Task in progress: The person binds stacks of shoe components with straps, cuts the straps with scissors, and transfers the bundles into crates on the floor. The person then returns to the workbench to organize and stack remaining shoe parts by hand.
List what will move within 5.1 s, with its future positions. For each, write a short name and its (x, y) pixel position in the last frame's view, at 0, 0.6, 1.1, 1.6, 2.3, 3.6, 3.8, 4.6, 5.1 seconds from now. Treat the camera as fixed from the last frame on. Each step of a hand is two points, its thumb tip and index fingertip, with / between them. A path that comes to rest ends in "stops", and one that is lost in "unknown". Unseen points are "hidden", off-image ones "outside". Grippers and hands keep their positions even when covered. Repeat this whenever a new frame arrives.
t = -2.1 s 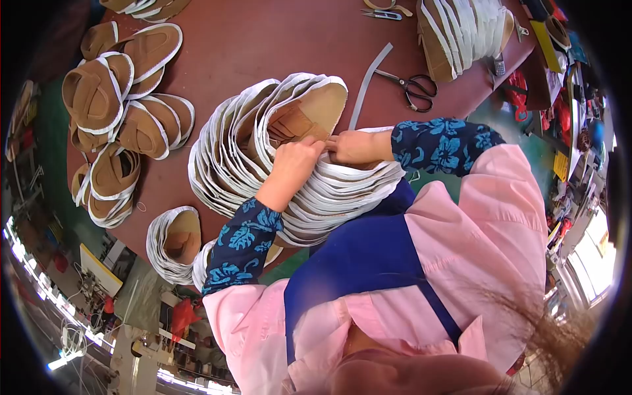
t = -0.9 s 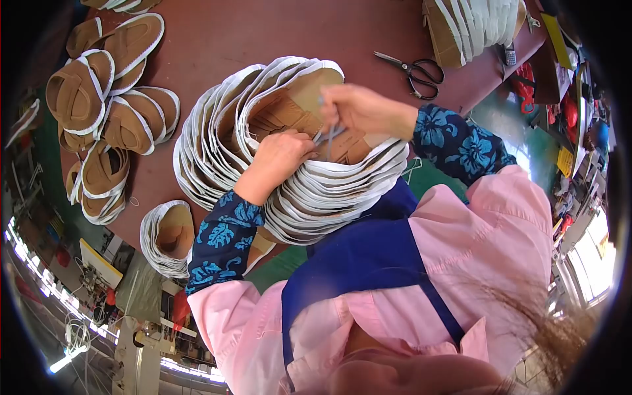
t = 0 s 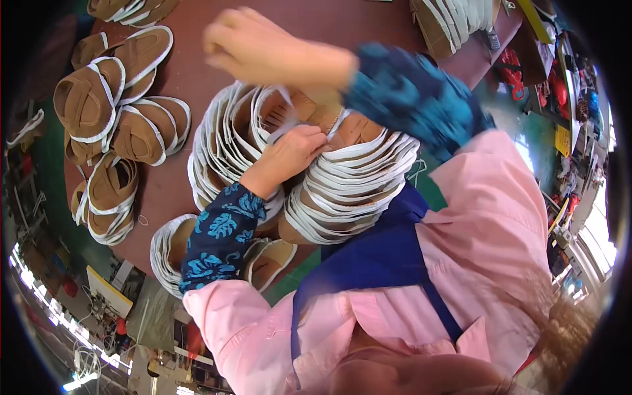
bundle of brown white-edged shoe uppers: (301, 158) (289, 150) (290, 153) (289, 153) (319, 158) (334, 150) (330, 147) stops
grey fabric strap: (286, 114) (260, 107) (262, 121) (277, 158) (326, 191) (326, 126) (316, 129) (311, 140) (339, 149)
black-handled scissors: (403, 65) (403, 65) (403, 65) (403, 65) (403, 65) (403, 65) (403, 65) (403, 65) (416, 79)
left hand: (327, 148)/(321, 144) (293, 155)/(287, 149) (293, 165)/(288, 169) (280, 152)/(272, 150) (225, 101)/(242, 122) (343, 140)/(335, 129) (330, 149)/(333, 131) (312, 144)/(314, 136) (307, 97)/(318, 113)
right hand: (212, 58)/(215, 47) (307, 141)/(306, 135) (297, 152)/(293, 147) (332, 193)/(329, 190) (425, 263)/(422, 258) (344, 157)/(345, 156) (343, 155)/(339, 152) (406, 119)/(400, 107) (422, 100)/(423, 88)

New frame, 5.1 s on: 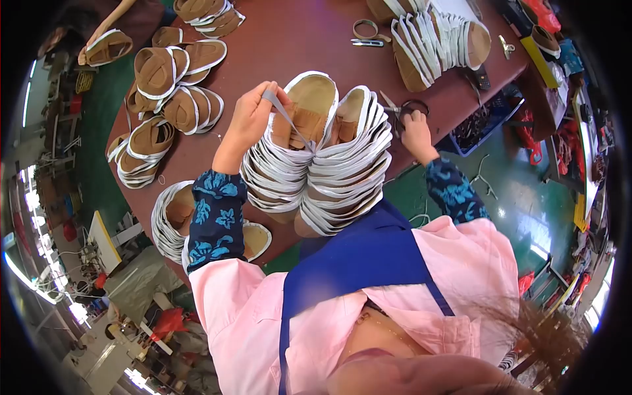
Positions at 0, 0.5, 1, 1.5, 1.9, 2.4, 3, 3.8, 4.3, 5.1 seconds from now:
stack of brown white-edged shoe uppers: (235, 245) (235, 245) (235, 245) (235, 245) (235, 245) (235, 245) (235, 245) (235, 245) (235, 245) (206, 260)
grey fabric strap: (291, 122) (257, 127) (238, 93) outside hidden hidden hidden hidden hidden hidden
grey fabric strap: (478, 96) (478, 96) (478, 96) (478, 96) (478, 96) (475, 86) (444, 105) (343, 299) (276, 306) hidden
black-handled scissors: (403, 113) (412, 126) (340, 130) (399, 123) (400, 117) (400, 117) (400, 117) (400, 117) hidden hidden
left hand: (273, 86)/(283, 99) (218, 96)/(234, 107) (221, 69)/(241, 83) outside (368, 34)/(364, 20) (275, 234)/(258, 234) (330, 263)/(317, 258) (302, 317)/(295, 311) (266, 306)/(247, 298) (204, 281)/(210, 268)
right hand: (405, 130)/(407, 119) (412, 135)/(414, 130) (354, 151)/(361, 131) (404, 136)/(411, 127) (439, 131)/(445, 122) (469, 103)/(473, 98) (433, 147)/(433, 146) (301, 320)/(304, 321) (257, 281)/(255, 280) (217, 259)/(213, 250)

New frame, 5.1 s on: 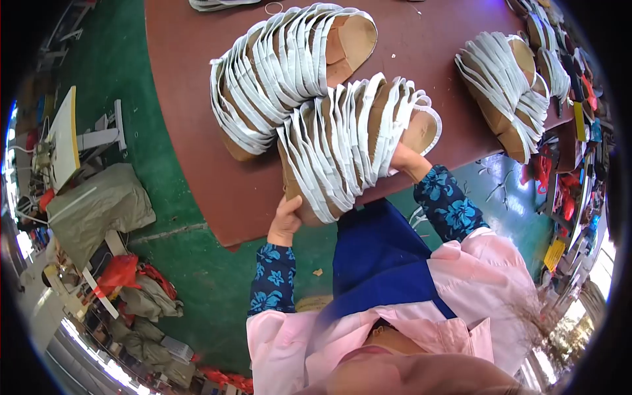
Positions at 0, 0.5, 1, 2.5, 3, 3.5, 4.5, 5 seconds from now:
stack of brown white-edged shoe uppers: (354, 146) (356, 150) (355, 150) (341, 179) (324, 171) stops
stack of brown white-edged shoe uppers: (286, 74) (286, 74) (286, 74) (286, 74) (282, 69) (305, 100) (289, 68) (297, 66)
left hand: (298, 197)/(305, 177) (309, 199)/(320, 179) (301, 201)/(306, 180) (258, 201)/(263, 194) (233, 140)/(236, 136) (246, 140)/(248, 134) (299, 66)/(286, 33) (308, 60)/(315, 27)
right hand: (362, 154)/(354, 138) (365, 171)/(354, 150) (366, 171)/(357, 150) (329, 128)/(333, 138) (296, 65)/(295, 68) (299, 101)/(298, 100) (292, 106)/(289, 103) (316, 93)/(313, 88)

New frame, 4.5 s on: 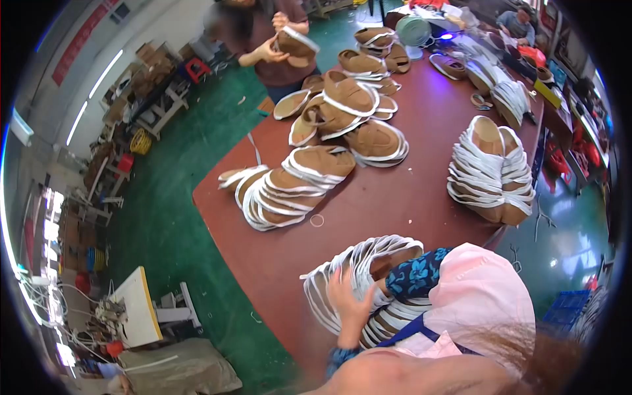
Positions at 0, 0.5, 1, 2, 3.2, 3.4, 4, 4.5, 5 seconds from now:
stack of brown white-edged shoe uppers: (393, 321) (393, 321) (393, 321) (409, 299) (411, 316) (404, 315) (400, 320) (404, 317) (406, 317)
grey fabric strap: hidden (492, 252) (492, 252) (469, 244) (451, 248) (443, 249) (442, 249) (439, 251) (438, 258)
left hand: (363, 283)/(348, 266) (363, 269)/(359, 247) (390, 281)/(383, 281) (404, 300)/(404, 297) (400, 289)/(402, 288) (403, 293)/(401, 290) (398, 296)/(399, 294) (399, 298)/(394, 302) (391, 293)/(387, 289)
right hand: (361, 294)/(357, 292) (374, 283)/(371, 279) (390, 280)/(389, 280) (405, 300)/(403, 295) (408, 282)/(406, 275) (408, 297)/(408, 295) (403, 289)/(401, 290) (411, 301)/(408, 299) (417, 317)/(418, 316)

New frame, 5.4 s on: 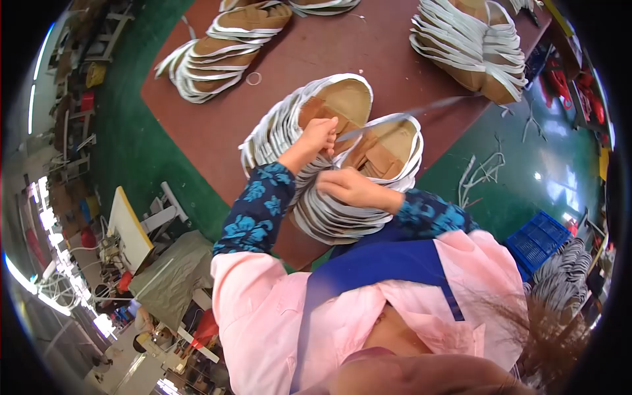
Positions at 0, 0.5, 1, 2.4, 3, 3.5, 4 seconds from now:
stack of brown white-edged shoe uppers: (360, 183) (388, 159) (387, 153) stops
stack of brown white-edged shoe uppers: (301, 133) (325, 138) (326, 133) stops
grey fabric strap: (380, 120) (393, 97) (396, 101) (402, 102) (408, 130) (412, 108) (418, 110)
left hand: (338, 119)/(331, 133) (333, 92)/(335, 106) (355, 100)/(351, 125) (353, 140)/(354, 137) (354, 133)/(352, 133) (380, 142)/(372, 132) (403, 138)/(390, 125)
right hand: (321, 186)/(325, 190) (441, 223)/(439, 236) (389, 121)/(382, 120) (371, 141)/(372, 133) (382, 177)/(380, 172) (530, 46)/(529, 45) (507, 39)/(508, 45)

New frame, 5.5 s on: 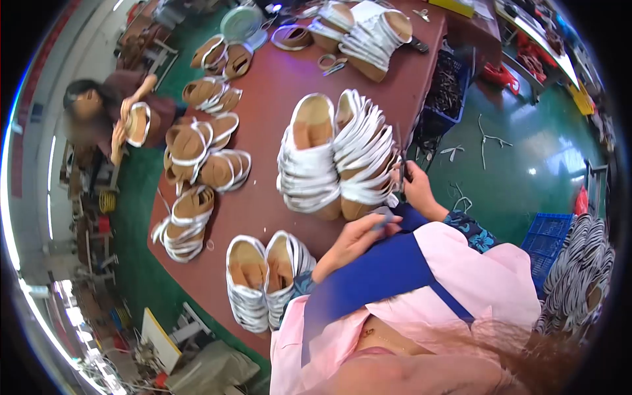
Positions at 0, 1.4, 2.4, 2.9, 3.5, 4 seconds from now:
bundle of brown white-edged shoe uppers: (338, 156) (342, 162) (518, 221) (540, 250) (579, 217) (598, 180)
stack of brown white-edged shoe uppers: (289, 272) (297, 282) (394, 227) (505, 150) (562, 135) (572, 117)
stack of brown white-edged shoe uppers: (247, 281) (249, 286) (353, 204) (512, 112) (579, 121) (579, 98)
black-handled scissors: (402, 168) hidden (428, 112) hidden hidden hidden
left hand: (384, 231)/(394, 220) (271, 294)/(270, 301) (369, 228)/(373, 226) (522, 119)/(515, 121) (578, 107)/(574, 114) (583, 96)/(579, 93)
right hand: (393, 173)/(396, 170) (343, 162)/(345, 158) (524, 248)/(524, 246) (542, 257)/(543, 257) (583, 212)/(584, 211) (603, 176)/(603, 178)

